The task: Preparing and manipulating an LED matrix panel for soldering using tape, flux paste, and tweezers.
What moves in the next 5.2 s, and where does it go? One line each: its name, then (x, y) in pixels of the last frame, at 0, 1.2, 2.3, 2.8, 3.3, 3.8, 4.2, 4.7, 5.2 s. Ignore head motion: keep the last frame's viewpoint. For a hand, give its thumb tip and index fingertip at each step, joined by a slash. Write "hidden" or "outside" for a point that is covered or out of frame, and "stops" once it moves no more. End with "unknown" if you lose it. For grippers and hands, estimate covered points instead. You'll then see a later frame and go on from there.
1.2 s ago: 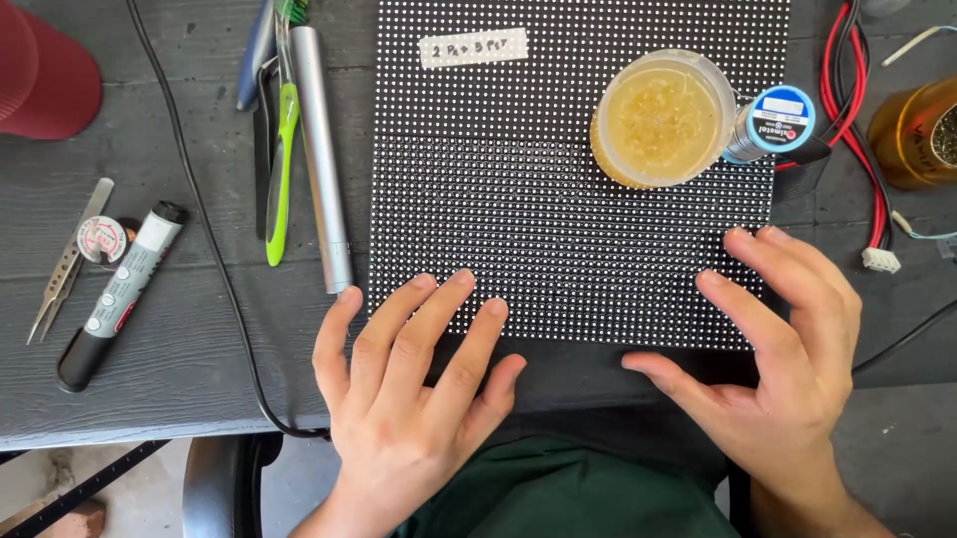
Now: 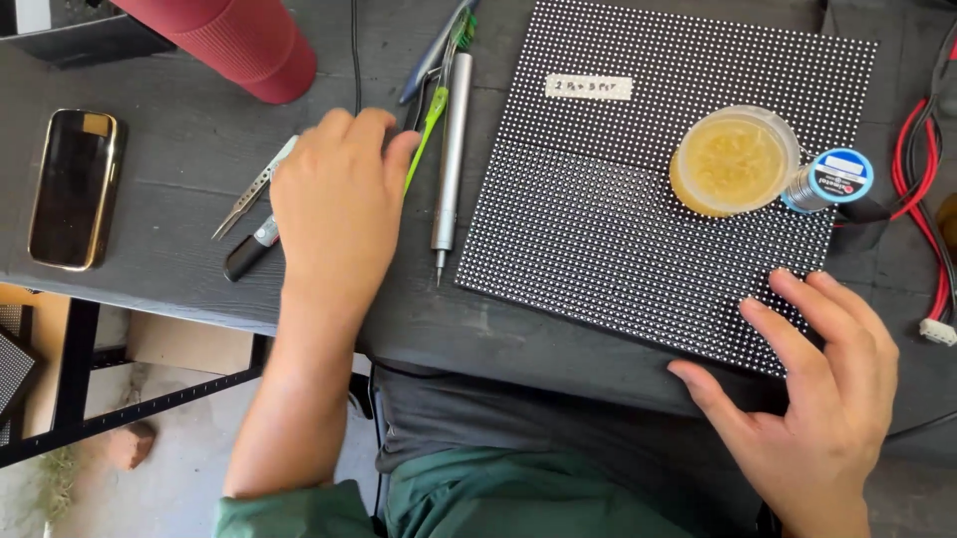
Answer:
black curved tweezers: (413, 117) (535, 274) (550, 262) (560, 282) (558, 282) (552, 286) (536, 298) (555, 295) (443, 241)
left hand: (410, 138)/(386, 138) (577, 305)/(582, 270) (576, 274)/(572, 252) (597, 272)/(587, 262) (593, 271)/(588, 258) (588, 271)/(585, 265) (573, 284)/(571, 282) (595, 276)/(593, 262) (458, 241)/(427, 220)
right hand: (683, 351)/(753, 302) (677, 328)/(740, 281) (676, 337)/(731, 292) (675, 339)/(728, 294) (674, 340)/(729, 295) (675, 339)/(728, 295) (676, 335)/(729, 292) (675, 336)/(731, 291) (680, 329)/(734, 282)

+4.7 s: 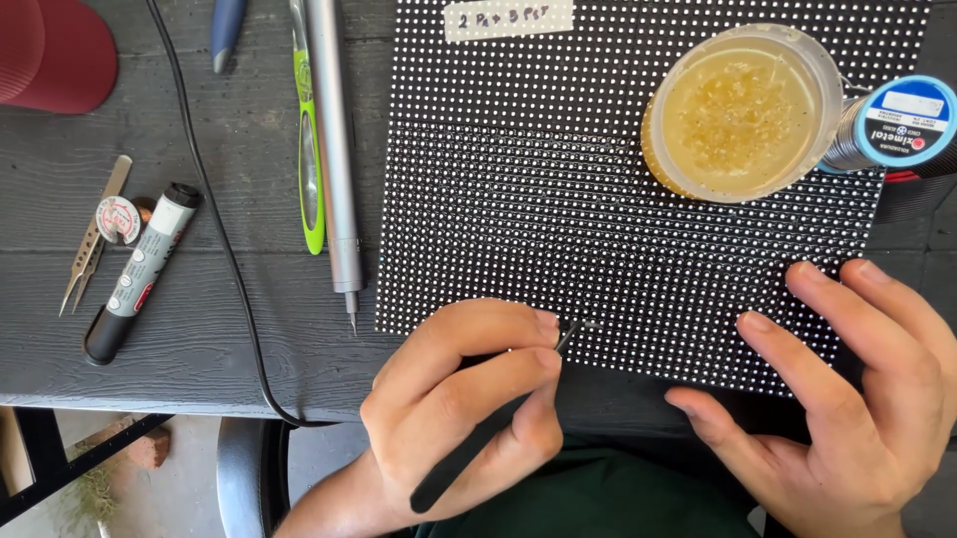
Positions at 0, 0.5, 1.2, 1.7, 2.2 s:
black curved tweezers: (493, 423) (300, 372) (218, 267) (233, 271) (233, 271)
clear tub of yellow flux paste: (742, 114) (742, 114) (742, 114) (742, 114) (740, 201)
left hand: (554, 379)/(547, 364) (309, 394)/(249, 364) (150, 382)/(155, 378) outside/(520, 522) (810, 423)/outside
right hand: (682, 389)/(759, 321) (689, 389)/(766, 317) (720, 471)/(814, 416) outside outside

